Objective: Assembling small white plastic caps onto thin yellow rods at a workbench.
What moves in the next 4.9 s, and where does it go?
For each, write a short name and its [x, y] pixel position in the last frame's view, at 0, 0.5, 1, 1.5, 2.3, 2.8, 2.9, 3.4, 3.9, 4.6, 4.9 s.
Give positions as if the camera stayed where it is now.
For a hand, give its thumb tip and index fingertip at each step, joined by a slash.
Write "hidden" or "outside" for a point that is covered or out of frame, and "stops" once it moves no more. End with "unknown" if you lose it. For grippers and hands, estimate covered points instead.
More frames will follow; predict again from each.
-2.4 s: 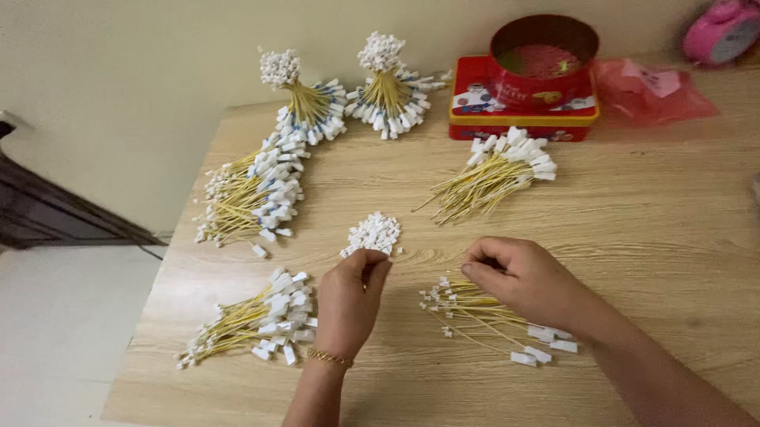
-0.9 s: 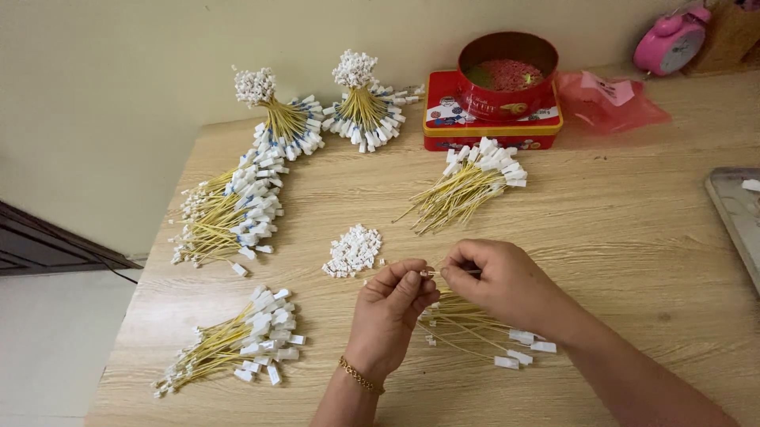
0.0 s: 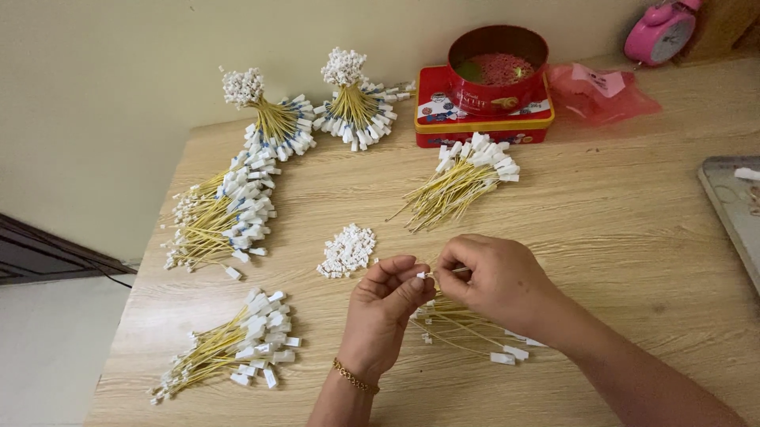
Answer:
yellow wire with white connector: hidden hidden hidden [464, 194] [470, 239] [462, 261] [463, 262] [465, 269] [476, 279] [473, 276] [467, 267]
left hand: [415, 281]/[411, 262] [416, 281]/[412, 265] [416, 290]/[417, 275] [425, 301]/[423, 278] [431, 265]/[435, 267] [416, 278]/[413, 275] [418, 279]/[415, 276] [412, 281]/[415, 274] [343, 294]/[341, 281] [343, 276]/[336, 278] [384, 271]/[386, 266]
right hand: [440, 279]/[444, 267] [432, 279]/[436, 278] [508, 187]/[503, 173] [501, 188]/[504, 178] [503, 233]/[497, 222] [430, 271]/[430, 263] [429, 270]/[430, 268] [432, 272]/[435, 276] [441, 276]/[442, 275] [435, 280]/[435, 281] [432, 274]/[432, 276]

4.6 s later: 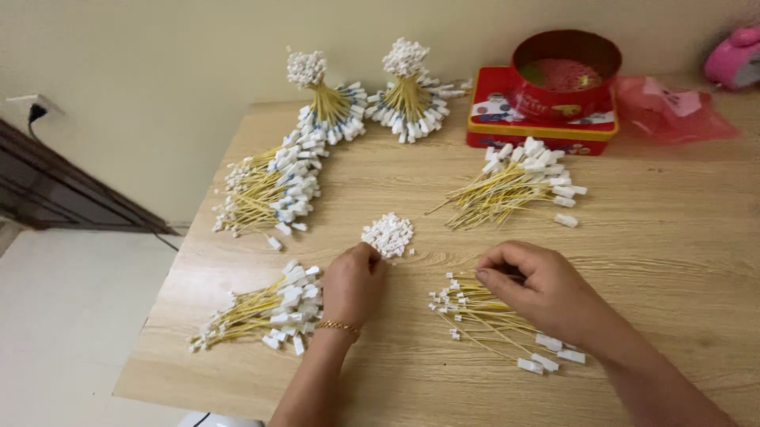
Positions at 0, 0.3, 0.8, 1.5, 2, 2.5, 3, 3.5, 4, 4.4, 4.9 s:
yellow wire with white connector: [522, 279] [518, 269] [545, 235] [532, 235] [528, 237] [529, 238] [529, 242] [532, 242] [525, 244] [516, 271] hidden
small white plastic cap: hidden [433, 258] [463, 226] [466, 229] [472, 235] [473, 237] [473, 237] [478, 237] hidden hidden hidden
left hand: [383, 259]/[375, 261] [429, 260]/[431, 256] [457, 228]/[469, 217] [462, 235]/[467, 218] [465, 239]/[470, 229] [465, 242]/[470, 230] [466, 242]/[471, 232] [470, 243]/[476, 235] [462, 246]/[468, 235] [466, 281]/[473, 272] [506, 248]/[502, 215]
right hand: [482, 277]/[481, 278] [480, 270]/[479, 272] [504, 231]/[503, 237] [496, 235]/[499, 239] [492, 237]/[497, 238] [493, 237]/[498, 239] [492, 239]/[495, 243] [492, 238]/[495, 243] [477, 239]/[479, 241] [566, 219]/[570, 219] [568, 228]/[579, 218]

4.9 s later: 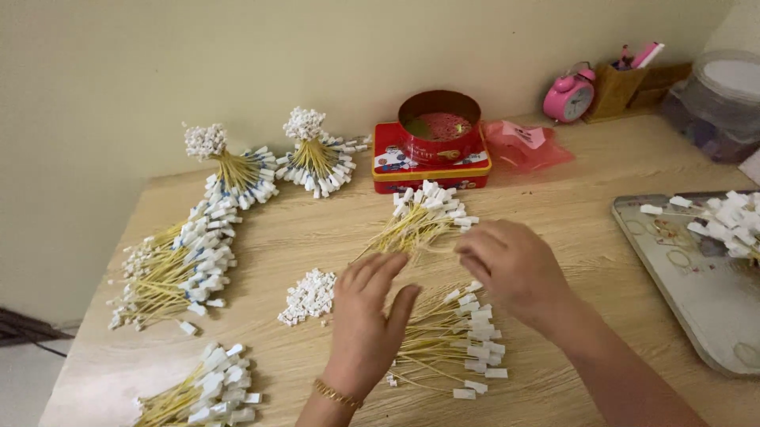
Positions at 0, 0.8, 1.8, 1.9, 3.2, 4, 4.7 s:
yellow wire with white connector: [432, 250] [437, 300] [440, 298] [440, 297] [436, 305] [438, 305] [441, 301]
left hand: [415, 288]/[405, 258] [394, 308]/[394, 307] [389, 312]/[393, 308] [391, 314]/[395, 316] [379, 316]/[386, 305] [388, 319]/[394, 311] [381, 323]/[382, 309]
right hand: [463, 259]/[470, 249] [402, 309]/[405, 297] [408, 310]/[409, 307] [410, 315]/[409, 311] [408, 315]/[412, 319] [407, 317]/[409, 309] [463, 241]/[471, 228]

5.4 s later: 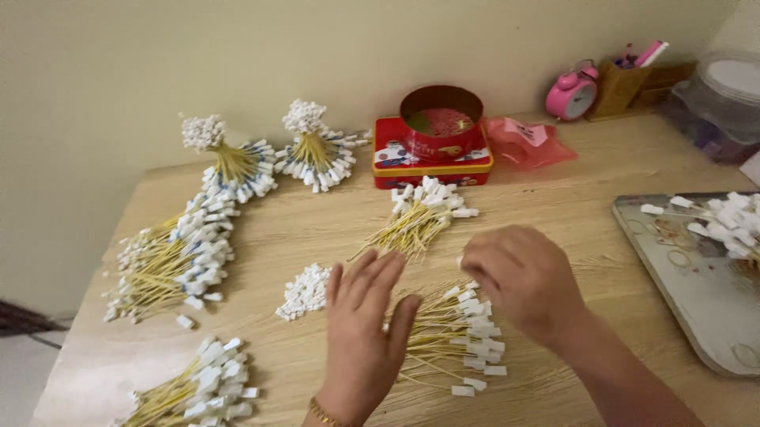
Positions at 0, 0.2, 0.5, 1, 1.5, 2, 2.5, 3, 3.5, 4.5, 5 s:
yellow wire with white connector: [425, 266] [415, 304] [419, 295] [427, 300] [431, 308] [433, 305] [428, 308] [439, 327] [444, 310] [437, 313] [438, 312]
left hand: [413, 295]/[395, 258] [417, 304]/[418, 299] [372, 325]/[373, 320] [374, 319]/[379, 310] [375, 316]/[383, 309] [369, 315]/[377, 305] [368, 315]/[378, 318] [388, 351]/[389, 348] [338, 304]/[338, 298] [379, 323]/[388, 312] [379, 323]/[387, 311]
right hand: [466, 268]/[473, 260] [449, 306]/[450, 295] [467, 289]/[470, 270] [391, 310]/[395, 304] [393, 314]/[393, 311] [395, 310]/[397, 310] [392, 316]/[395, 315] [411, 342]/[412, 339] [406, 310]/[413, 313] [408, 318]/[413, 321] [408, 317]/[412, 319]

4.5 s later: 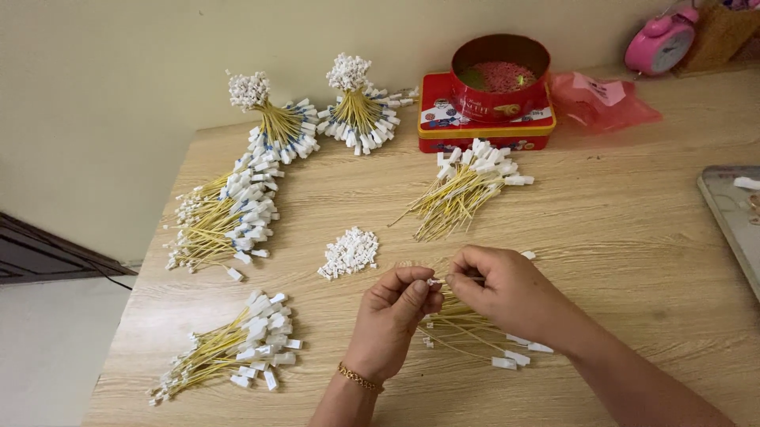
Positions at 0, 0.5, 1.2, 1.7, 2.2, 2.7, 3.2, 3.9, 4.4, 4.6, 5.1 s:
yellow wire with white connector: hidden hidden hidden hidden [469, 192] [454, 256] [454, 272] [466, 281] [467, 281] [465, 284] [480, 286]
left hand: [420, 284]/[429, 275] [419, 285]/[428, 274] [421, 285]/[428, 277] [418, 285]/[425, 278] [424, 287]/[425, 274] [461, 268]/[448, 234] [415, 287]/[414, 285] [413, 288]/[418, 286] [409, 289]/[417, 283] [409, 293]/[415, 289] [356, 282]/[354, 275]
right hand: [451, 281]/[456, 285] [451, 281]/[454, 283] [447, 283]/[451, 281] [440, 277]/[443, 276] [511, 188]/[514, 175] [498, 246]/[504, 234] [462, 277]/[457, 242] [431, 289]/[431, 281] [432, 283]/[430, 285] [428, 289]/[429, 288] [439, 295]/[442, 287]

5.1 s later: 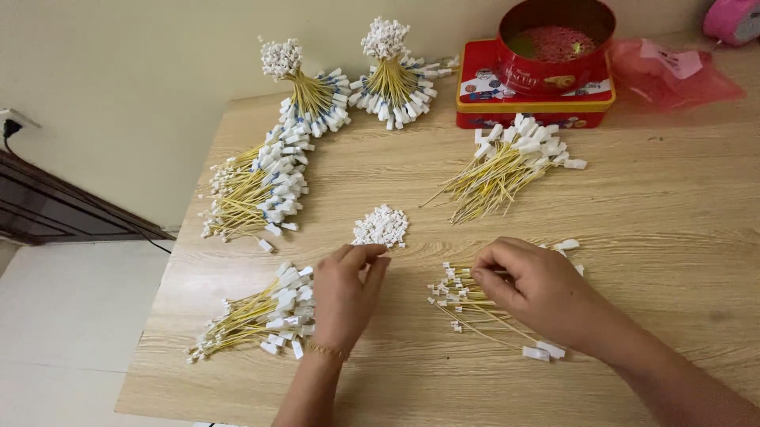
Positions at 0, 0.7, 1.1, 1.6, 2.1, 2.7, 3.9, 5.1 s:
yellow wire with white connector: [520, 273] [519, 267] [508, 274] [511, 275] [507, 274] [504, 262] hidden hidden
yellow wire with white connector: hidden hidden hidden hidden hidden [517, 173] [496, 261] [504, 273]
left hand: [388, 260]/[386, 253] [407, 250]/[405, 246] [442, 274]/[448, 265] [443, 275]/[453, 266] [447, 278]/[457, 271] [448, 277]/[449, 262] [449, 271]/[445, 253] [452, 283]/[457, 268]
right hand: [476, 279]/[480, 271] [478, 270]/[480, 271] [471, 276]/[476, 274] [471, 275]/[476, 268] [469, 278]/[476, 268] [562, 172]/[562, 161] [564, 275]/[564, 260] [471, 277]/[467, 271]

